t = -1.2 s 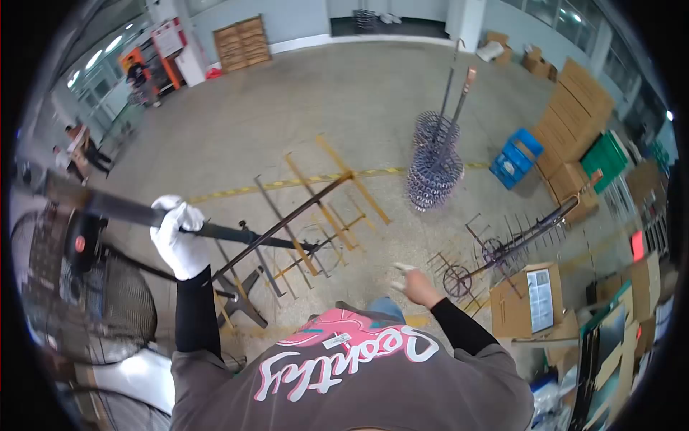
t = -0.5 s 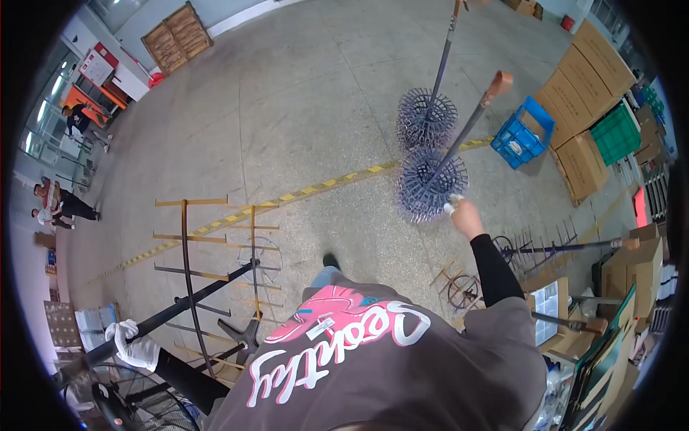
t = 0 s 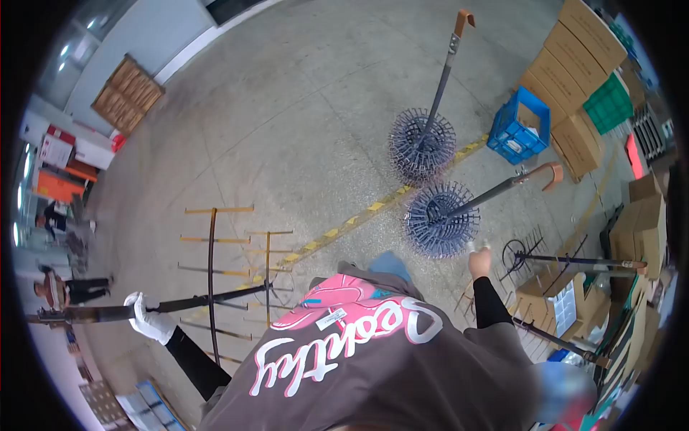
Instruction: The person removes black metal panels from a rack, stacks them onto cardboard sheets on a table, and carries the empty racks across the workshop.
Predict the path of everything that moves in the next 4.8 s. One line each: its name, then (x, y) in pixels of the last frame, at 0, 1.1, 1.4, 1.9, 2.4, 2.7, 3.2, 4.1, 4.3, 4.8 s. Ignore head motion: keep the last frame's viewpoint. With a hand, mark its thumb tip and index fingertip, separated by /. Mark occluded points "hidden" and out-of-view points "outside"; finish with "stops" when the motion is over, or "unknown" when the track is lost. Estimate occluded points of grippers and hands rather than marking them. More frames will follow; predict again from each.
metal hanging rack with straight crossbars: (215, 298) (398, 21) (441, 38) (467, 70) (470, 80) stops
round spiked rack with copper hook: (422, 143) (422, 143) (422, 143) (422, 143) (422, 143) (422, 143) (422, 143) (428, 130) (427, 132) (425, 137)
left hand: (140, 296)/(137, 293) outside (454, 5)/(453, 3) (482, 45)/(483, 44) (491, 52)/(487, 52) (495, 52)/(485, 53) (455, 73)/(466, 75) (452, 83)/(456, 83) stops
right hand: (466, 249)/(476, 248) (475, 199)/(492, 210) (496, 185)/(506, 201) (505, 189)/(507, 202) (513, 178)/(511, 192) (513, 177)/(511, 193) (503, 181)/(504, 203) (345, 172)/(337, 177) (345, 193)/(343, 200) (338, 249)/(340, 251)

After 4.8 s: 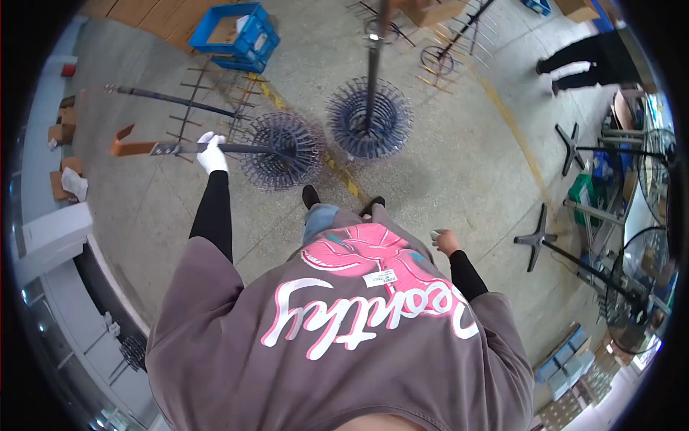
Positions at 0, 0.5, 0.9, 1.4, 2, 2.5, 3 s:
left hand: (216, 136)/(213, 133) (368, 85)/(354, 78) (380, 65)/(377, 59) (391, 156)/(382, 155) (473, 144)/(465, 146) (503, 66)/(498, 68) (543, 110)/(537, 114)
right hand: (430, 238)/(430, 234) (444, 257)/(445, 254) (453, 237)/(451, 238) (482, 222)/(481, 221) (535, 216)/(533, 221) (559, 178)/(558, 176) (554, 117)/(550, 114)

